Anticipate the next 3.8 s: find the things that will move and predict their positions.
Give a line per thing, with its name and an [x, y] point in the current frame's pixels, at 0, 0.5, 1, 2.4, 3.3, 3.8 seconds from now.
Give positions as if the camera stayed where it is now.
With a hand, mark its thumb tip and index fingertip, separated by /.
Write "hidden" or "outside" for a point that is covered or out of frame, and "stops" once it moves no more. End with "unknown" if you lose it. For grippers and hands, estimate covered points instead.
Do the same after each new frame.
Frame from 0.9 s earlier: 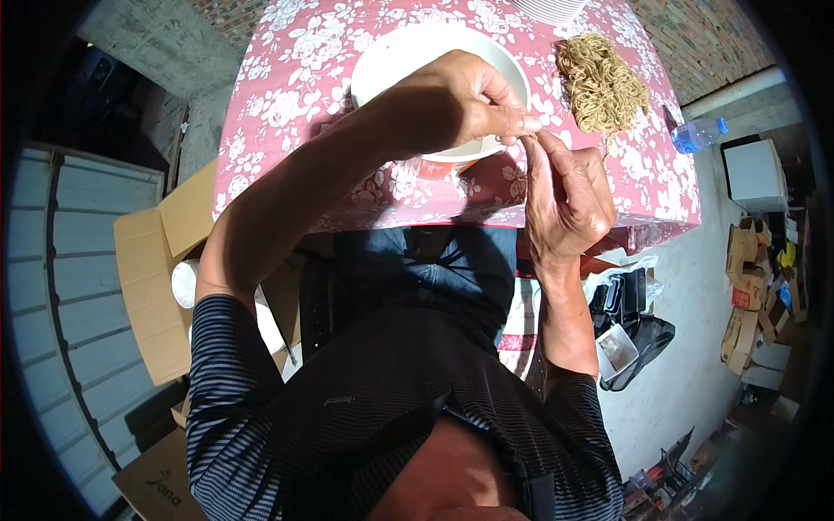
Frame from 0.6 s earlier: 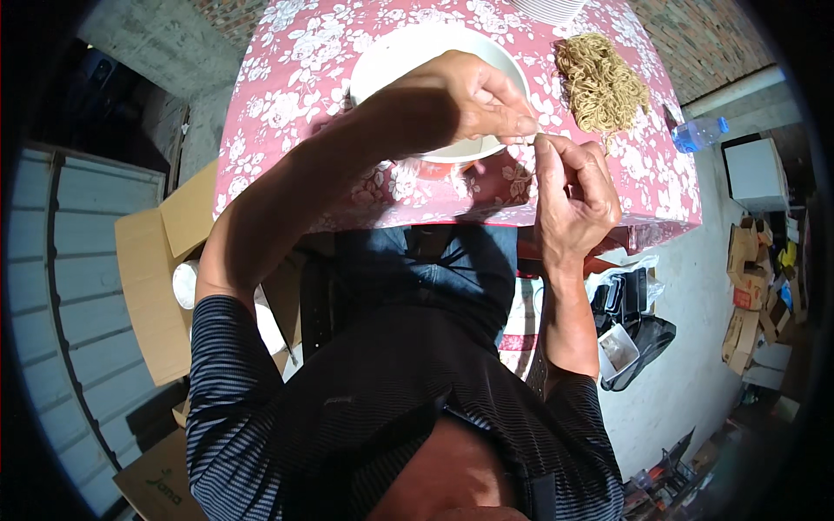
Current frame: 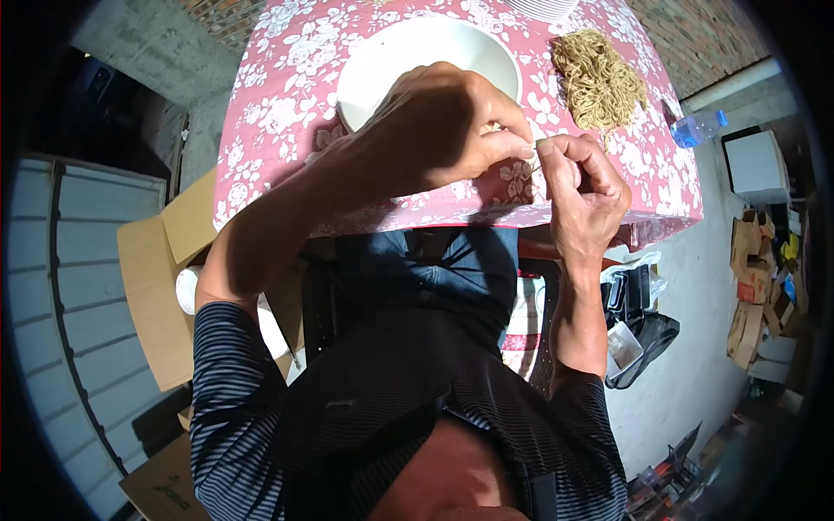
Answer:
orange and white paper bucket: [430, 89] [428, 77] [483, 85] [433, 81] [452, 82] [461, 85]
piece of tan twine: [534, 151] [627, 162] [695, 179] hidden [518, 119] [521, 120]
left hand: [518, 149]/[519, 138] [444, 135]/[460, 123] [401, 113]/[411, 93] [440, 127]/[438, 103] [457, 152]/[454, 129] [462, 142]/[482, 110]
right hand: [542, 148]/[545, 143] [601, 180]/[592, 196] [710, 187]/[712, 144] [554, 149]/[532, 166] [510, 164]/[496, 178] [507, 157]/[491, 169]

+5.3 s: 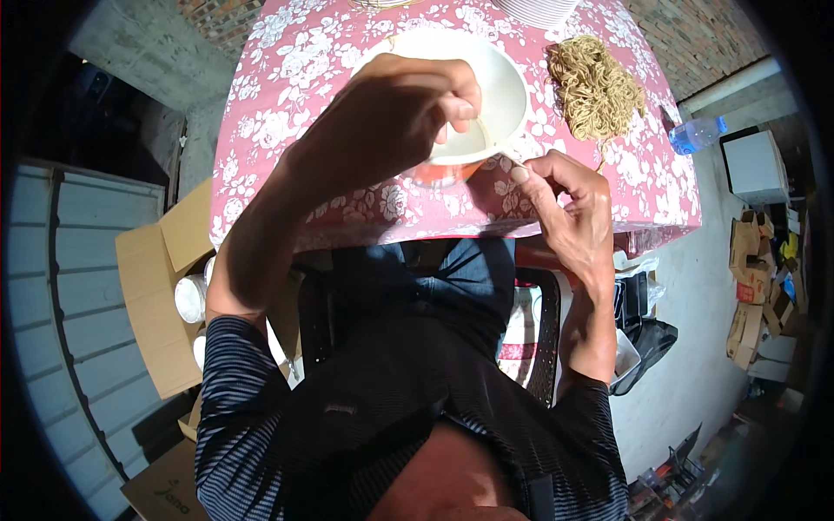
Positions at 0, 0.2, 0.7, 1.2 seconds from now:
orange and white paper bucket: [450, 104] [441, 113] [447, 116] [428, 109]
piece of tan twine: [491, 141] [491, 158] [513, 177] [494, 151]
left hand: [468, 114]/[462, 119] [488, 128]/[492, 133] [493, 158]/[493, 153] [485, 147]/[478, 156]
right hand: [514, 174]/[514, 179] [490, 188]/[493, 182] [527, 185]/[538, 179] [513, 167]/[519, 148]

